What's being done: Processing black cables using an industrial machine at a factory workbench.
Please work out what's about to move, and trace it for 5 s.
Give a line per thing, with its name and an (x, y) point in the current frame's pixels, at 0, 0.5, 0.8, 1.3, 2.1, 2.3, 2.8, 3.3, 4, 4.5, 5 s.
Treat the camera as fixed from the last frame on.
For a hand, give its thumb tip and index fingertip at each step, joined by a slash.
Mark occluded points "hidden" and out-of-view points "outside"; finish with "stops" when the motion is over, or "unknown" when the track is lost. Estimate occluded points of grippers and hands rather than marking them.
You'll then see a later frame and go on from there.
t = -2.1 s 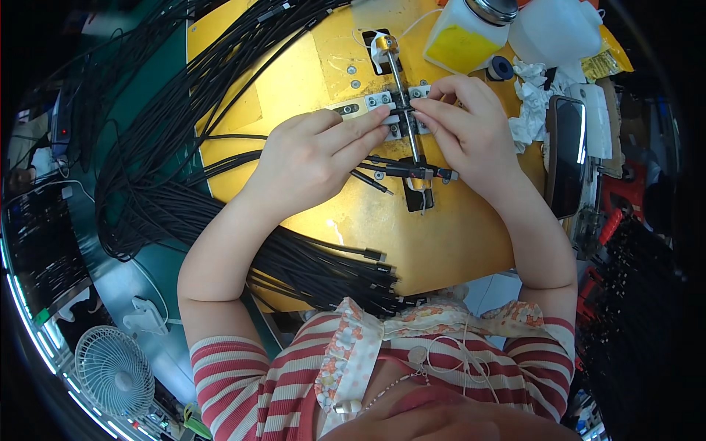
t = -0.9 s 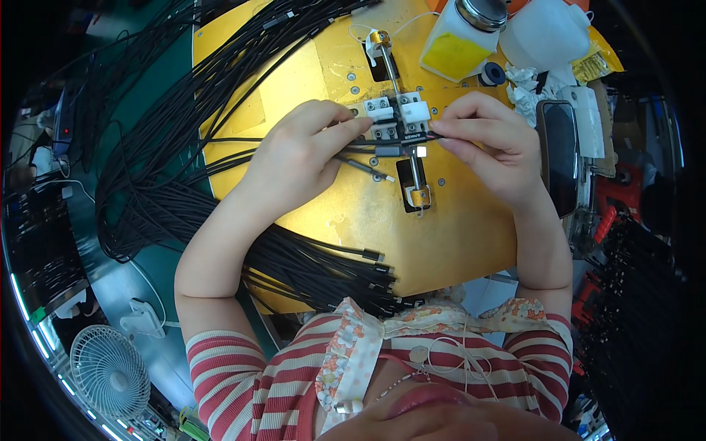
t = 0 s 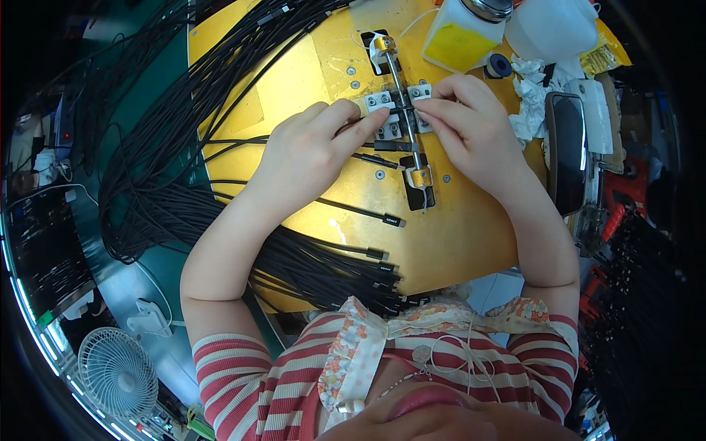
black cable: (397, 110) (396, 110) (393, 112) (384, 181) (382, 178) (380, 228) (373, 247) stops
black cable: (373, 146) (374, 148) (379, 143) (402, 127) (398, 113) (398, 113) (389, 110) (336, 244) (336, 244) hidden hidden
black cable: (371, 159) (371, 162) (370, 164) (363, 172) (370, 159) (370, 159) (371, 147) (401, 131) (402, 113) (403, 114) hidden
left hand: (346, 141)/(381, 114) (350, 149)/(382, 116) (344, 149)/(382, 118) (345, 171)/(385, 139) (343, 145)/(385, 116) (350, 146)/(386, 119) (335, 139)/(379, 116) (361, 160)/(390, 130) (355, 145)/(387, 116) (358, 140)/(388, 117) (374, 165)/(382, 147)
right hand: (427, 117)/(424, 108) (424, 158)/(421, 152) (431, 147)/(425, 135) (427, 134)/(426, 124) (428, 173)/(430, 161) (440, 237)/(437, 221) (446, 188)/(446, 184) (422, 148)/(417, 133) (430, 133)/(422, 107) (440, 139)/(430, 111) (457, 128)/(441, 106)

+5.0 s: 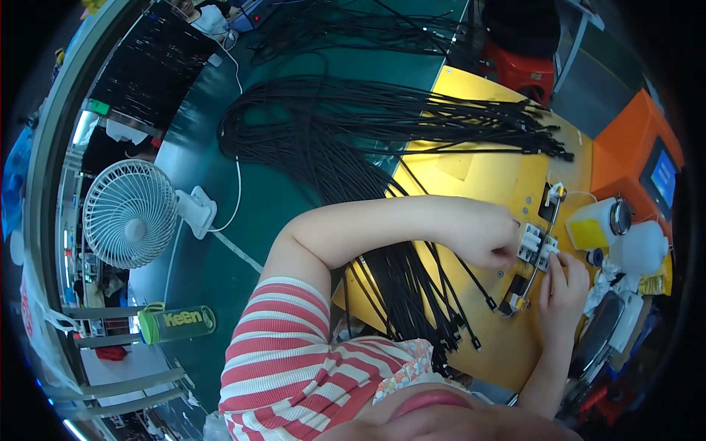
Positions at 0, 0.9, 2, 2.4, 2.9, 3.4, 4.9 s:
bunch of black cables: (441, 116) (464, 91) (486, 267) (488, 267) (487, 258) (489, 258) (493, 256)
left hand: (500, 263)/(509, 255) (477, 105)/(457, 106) (491, 257)/(516, 248) (491, 243)/(530, 249) (479, 236)/(523, 241) (485, 243)/(521, 241) (492, 242)/(522, 239)
right hand: (550, 275)/(553, 255) (540, 273)/(545, 256) (519, 288)/(525, 279) (540, 266)/(543, 259) (541, 260)/(545, 254) (522, 290)/(527, 277) (540, 255)/(541, 251)

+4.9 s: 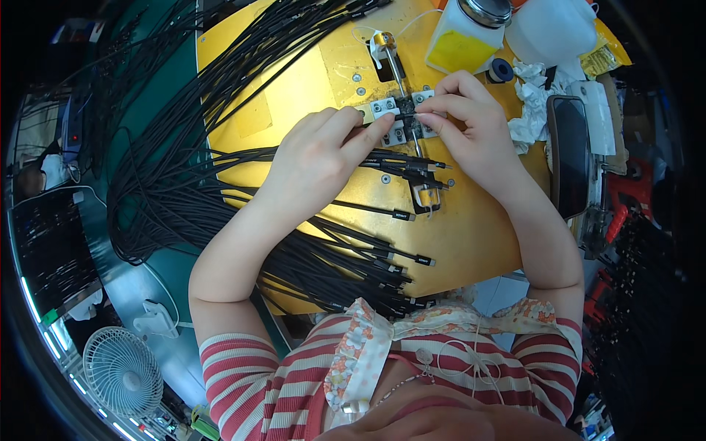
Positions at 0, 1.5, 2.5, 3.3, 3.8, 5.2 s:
bunch of black cables: (373, 161) (359, 196) (372, 165) (366, 161) (377, 155) (366, 169)
left hand: (356, 150)/(386, 120) (327, 187)/(377, 151) (342, 156)/(387, 120) (338, 159)/(383, 122) (348, 149)/(387, 118) (336, 172)/(385, 136)
right hand: (426, 119)/(424, 113) (430, 155)/(426, 144) (435, 130)/(428, 118) (434, 142)/(429, 128) (426, 119)/(424, 113) (439, 143)/(437, 134)

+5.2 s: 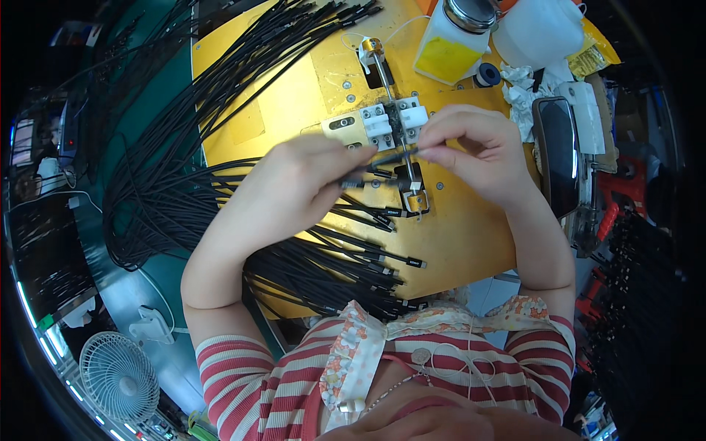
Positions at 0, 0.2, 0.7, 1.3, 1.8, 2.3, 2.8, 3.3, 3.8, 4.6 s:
bunch of black cables: (355, 174) (357, 172) (357, 166) (359, 166) (351, 151) (382, 173) (390, 121) (389, 122) (386, 120) (317, 257)
left hand: (326, 178)/(374, 142) (337, 181)/(384, 139) (345, 154)/(371, 127) (340, 161)/(376, 128) (337, 160)/(359, 128) (371, 184)/(376, 165) (343, 151)/(377, 122) (350, 152)/(375, 122) (346, 144)/(373, 119) (203, 133)/(195, 110)
right hand: (426, 147)/(424, 138) (424, 136)/(422, 130) (417, 126)/(414, 118) (416, 178)/(410, 167) (426, 153)/(424, 142) (419, 173)/(417, 165) (413, 123)/(414, 117) (422, 135)/(419, 124) (415, 143)/(411, 131) (425, 135)/(422, 124)

